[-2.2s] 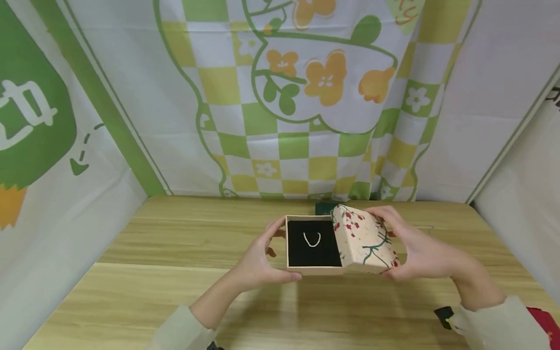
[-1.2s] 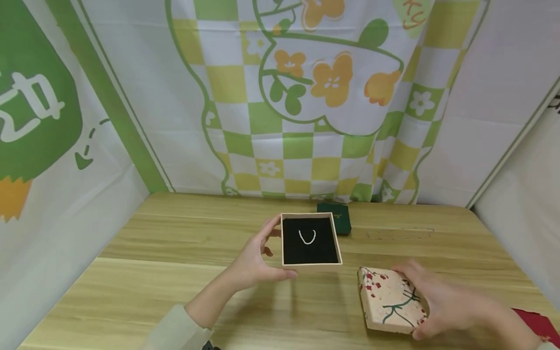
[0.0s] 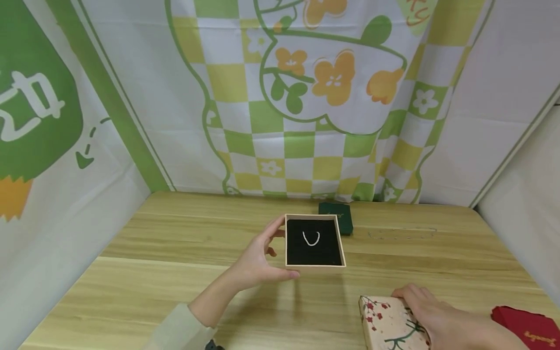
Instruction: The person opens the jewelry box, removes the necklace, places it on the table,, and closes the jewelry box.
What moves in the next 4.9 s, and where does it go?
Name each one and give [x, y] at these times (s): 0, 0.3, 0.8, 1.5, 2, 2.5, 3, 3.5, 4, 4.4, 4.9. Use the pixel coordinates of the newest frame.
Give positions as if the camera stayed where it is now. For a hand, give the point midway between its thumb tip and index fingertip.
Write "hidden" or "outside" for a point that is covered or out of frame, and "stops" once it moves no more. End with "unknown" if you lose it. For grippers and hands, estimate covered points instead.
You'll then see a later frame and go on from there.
peach jewelry box base: [315, 243] [316, 244] [321, 243] [324, 246] [321, 255] [325, 254] [323, 260] [321, 263] [316, 267] [310, 280] [303, 292]
black foam insert: [314, 242] [315, 243] [320, 241] [323, 245] [321, 256] [324, 254] [324, 260] [322, 260] [319, 257] [327, 248] [338, 237]
thin silver necklace: [312, 241] [313, 241] [319, 240] [322, 243] [320, 254] [327, 254] [326, 262] [323, 263] [320, 257] [329, 249] [340, 239]
left hand: [285, 240] [286, 240] [291, 239] [295, 242] [296, 251] [299, 255] [298, 257] [296, 260] [292, 263] [287, 271] [281, 282]
right hand: [385, 322] [381, 305] [343, 232] [327, 236] [326, 247] [328, 247] [330, 241] [326, 239] [325, 235] [335, 227] [347, 218]

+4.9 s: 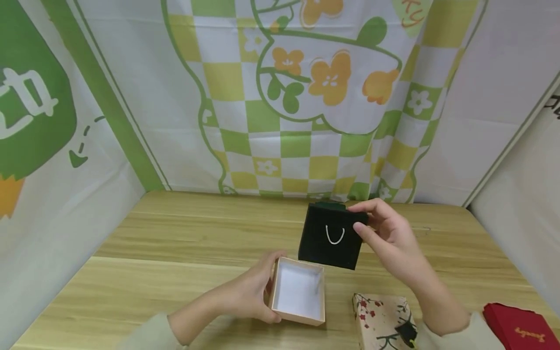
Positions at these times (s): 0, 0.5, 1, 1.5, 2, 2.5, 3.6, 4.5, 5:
peach jewelry box base: [298, 291] [285, 294] [281, 299] [277, 306] [275, 310] stops
black foam insert: [333, 236] [350, 231] [359, 228] [338, 258] [331, 282] [323, 283] [320, 280] [320, 282] [318, 276]
thin silver necklace: [335, 238] [352, 231] [360, 228] [339, 259] [331, 282] [324, 282] [320, 277] [320, 279] [325, 268]
left hand: [277, 281] [266, 284] [261, 290] [257, 300] [257, 289] [298, 270] [301, 263] [303, 265] [300, 262]
right hand: [342, 217] [360, 211] [371, 209] [345, 236] [336, 257] [330, 256] [316, 280] [318, 282] [318, 274]

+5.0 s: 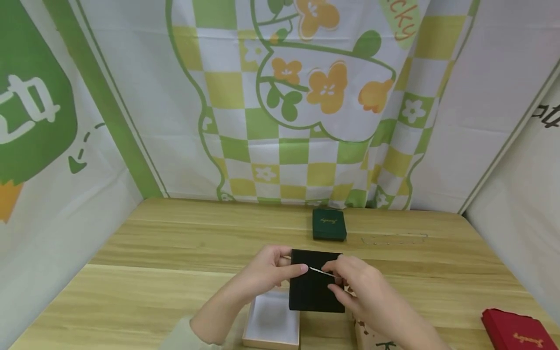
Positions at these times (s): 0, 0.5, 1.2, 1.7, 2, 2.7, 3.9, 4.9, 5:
black foam insert: [317, 281] [318, 283] [319, 284] [318, 284] [316, 282] [314, 283] [313, 283] [307, 288] [306, 287]
thin silver necklace: [324, 272] [321, 273] [324, 270] [330, 267] [336, 264] [343, 260] [360, 254] [357, 247] [358, 246]
left hand: [299, 267] [302, 267] [301, 269] [298, 270] [296, 268] [285, 267] [284, 268] [279, 271] [278, 271]
right hand: [317, 278] [319, 276] [323, 270] [333, 263] [341, 259] [357, 250] [389, 234] [386, 219] [388, 217]

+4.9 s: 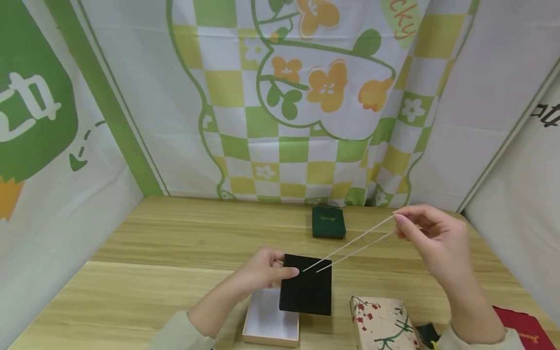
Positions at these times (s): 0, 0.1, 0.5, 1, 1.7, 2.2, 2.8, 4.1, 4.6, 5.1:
black foam insert: [306, 285] [305, 284] [304, 284] [306, 284] [305, 287] [302, 288] [301, 292] [301, 297] stops
thin silver necklace: [356, 245] [356, 243] [357, 240] [361, 236] [384, 233] [426, 202] [388, 218] [402, 241] [410, 247] [414, 255]
left hand: [279, 268] [278, 268] [280, 270] [279, 270] [276, 270] [273, 271] [271, 275] [272, 279] stops
right hand: [385, 217] [387, 215] [392, 209] [401, 203] [421, 189] [428, 164] [382, 185] [406, 201] [423, 207] [433, 218]

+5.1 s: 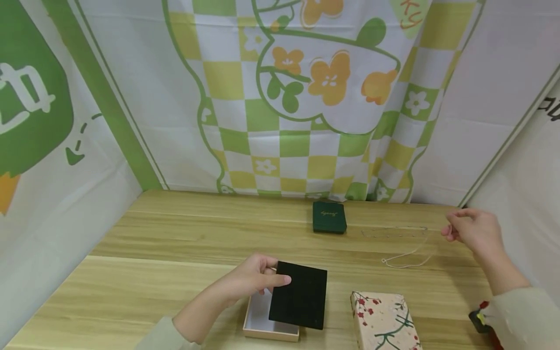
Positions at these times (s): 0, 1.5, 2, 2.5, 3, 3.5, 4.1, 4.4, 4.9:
black foam insert: [299, 296] [295, 295] [294, 295] [288, 292] [278, 290] [268, 284] [264, 288] stops
thin silver necklace: [417, 253] hidden hidden [428, 260] stops
left hand: [269, 276] [266, 276] [264, 275] [259, 273] [249, 273] [240, 270] [236, 272] stops

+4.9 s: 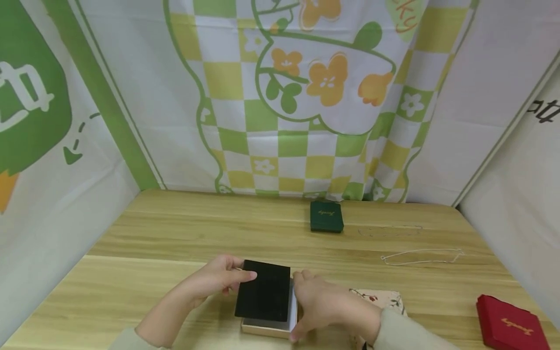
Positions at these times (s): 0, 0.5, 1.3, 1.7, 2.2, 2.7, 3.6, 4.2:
peach jewelry box base: [270, 312] [274, 310] [288, 284] [286, 280] [284, 277] [283, 277] [295, 255] [298, 254]
black foam insert: [263, 291] [263, 291] [278, 280] [278, 279] [281, 276] [284, 276] [295, 253] [297, 254]
left hand: [235, 272] [235, 272] [251, 267] [258, 267] [268, 263] [271, 262] [269, 245] [270, 251]
right hand: [283, 301] [285, 306] [297, 280] [297, 275] [294, 272] [294, 272] [304, 256] [308, 255]

